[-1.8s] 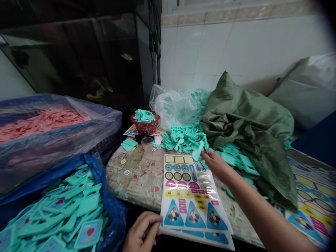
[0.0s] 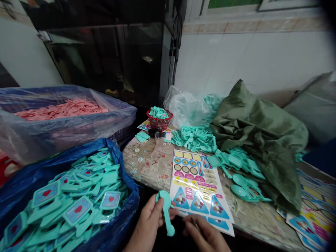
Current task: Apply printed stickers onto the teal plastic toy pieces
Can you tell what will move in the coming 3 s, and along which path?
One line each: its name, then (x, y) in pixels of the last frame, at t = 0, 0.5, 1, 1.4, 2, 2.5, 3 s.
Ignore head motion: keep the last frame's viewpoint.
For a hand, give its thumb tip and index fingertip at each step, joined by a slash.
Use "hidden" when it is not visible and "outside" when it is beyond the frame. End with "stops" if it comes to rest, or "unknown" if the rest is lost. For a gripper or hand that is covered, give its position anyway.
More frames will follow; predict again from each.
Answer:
teal plastic toy piece with round head: (166, 209) (169, 197) (171, 188) (171, 189) (171, 189) (171, 189) (178, 197)
pink semicircle sticker: (179, 174) (179, 174) (179, 174) (179, 174) (179, 174) (183, 175) (190, 186)
left hand: (164, 199)/(170, 200) (169, 186)/(174, 189) (172, 178)/(173, 178) (172, 178)/(173, 178) (173, 178)/(173, 178) (172, 178)/(173, 177) (176, 185)/(182, 185)

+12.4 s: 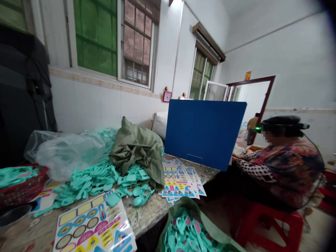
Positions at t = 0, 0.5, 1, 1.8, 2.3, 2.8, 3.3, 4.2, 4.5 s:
pink semicircle sticker: hidden (83, 240) (83, 240) (83, 240) (83, 240) (83, 240) (81, 241) outside outside

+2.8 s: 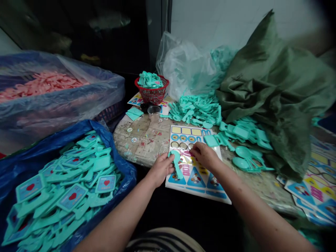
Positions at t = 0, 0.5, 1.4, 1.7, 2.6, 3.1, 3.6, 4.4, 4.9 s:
teal plastic toy piece with round head: (176, 162) (176, 161) (185, 180) (193, 205) (201, 220) (199, 221) (195, 223) (192, 226) (192, 227)
pink semicircle sticker: (186, 153) (186, 152) (201, 176) (199, 193) (198, 205) (196, 206) (192, 206) (187, 209) (188, 210)
left hand: (178, 152)/(177, 152) (176, 154)/(177, 152) (182, 175)/(187, 166) (193, 202)/(200, 185) (199, 221)/(208, 202) (198, 224)/(206, 202) (191, 221)/(200, 199) (188, 226)/(196, 203) (188, 227)/(196, 204)
right hand: (192, 149)/(193, 151) (186, 149)/(193, 150) (205, 178)/(204, 181) (206, 195)/(207, 197) (207, 208)/(208, 207) (204, 209)/(208, 208) (201, 210)/(206, 212) (195, 214)/(201, 215) (196, 213)/(202, 214)

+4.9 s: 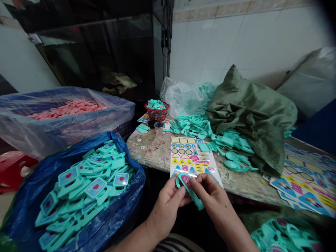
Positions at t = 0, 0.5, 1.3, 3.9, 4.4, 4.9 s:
teal plastic toy piece with round head: hidden hidden hidden hidden (185, 163) (183, 194)
right hand: (191, 178)/(197, 185) (191, 178)/(196, 185) (191, 178)/(197, 183) (195, 137)/(198, 136) (185, 163)/(185, 158) (188, 200)/(183, 191)

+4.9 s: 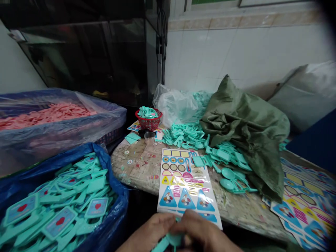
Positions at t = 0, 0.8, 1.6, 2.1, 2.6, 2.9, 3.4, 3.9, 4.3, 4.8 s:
teal plastic toy piece with round head: (169, 239) (171, 187) (171, 189) (171, 189) (170, 188) (170, 189) (178, 207) (178, 213) stops
pink semicircle sticker: (187, 176) (187, 176) (187, 176) (186, 174) (186, 177) (195, 181) (181, 197) (176, 202) stops
left hand: (175, 214)/(183, 228) (174, 179)/(174, 179) (174, 181)/(174, 179) (174, 181)/(174, 179) (174, 181)/(174, 180) (172, 182)/(174, 181) (176, 201)/(180, 191) (173, 209)/(178, 195) (175, 212)/(180, 197) (175, 212)/(179, 197)
right hand: outside/(169, 235) (191, 173)/(193, 176) (189, 172)/(194, 174) (191, 172)/(192, 174) (188, 175)/(195, 177) (195, 176)/(200, 185) (187, 196)/(192, 202) (182, 202)/(188, 207) stops

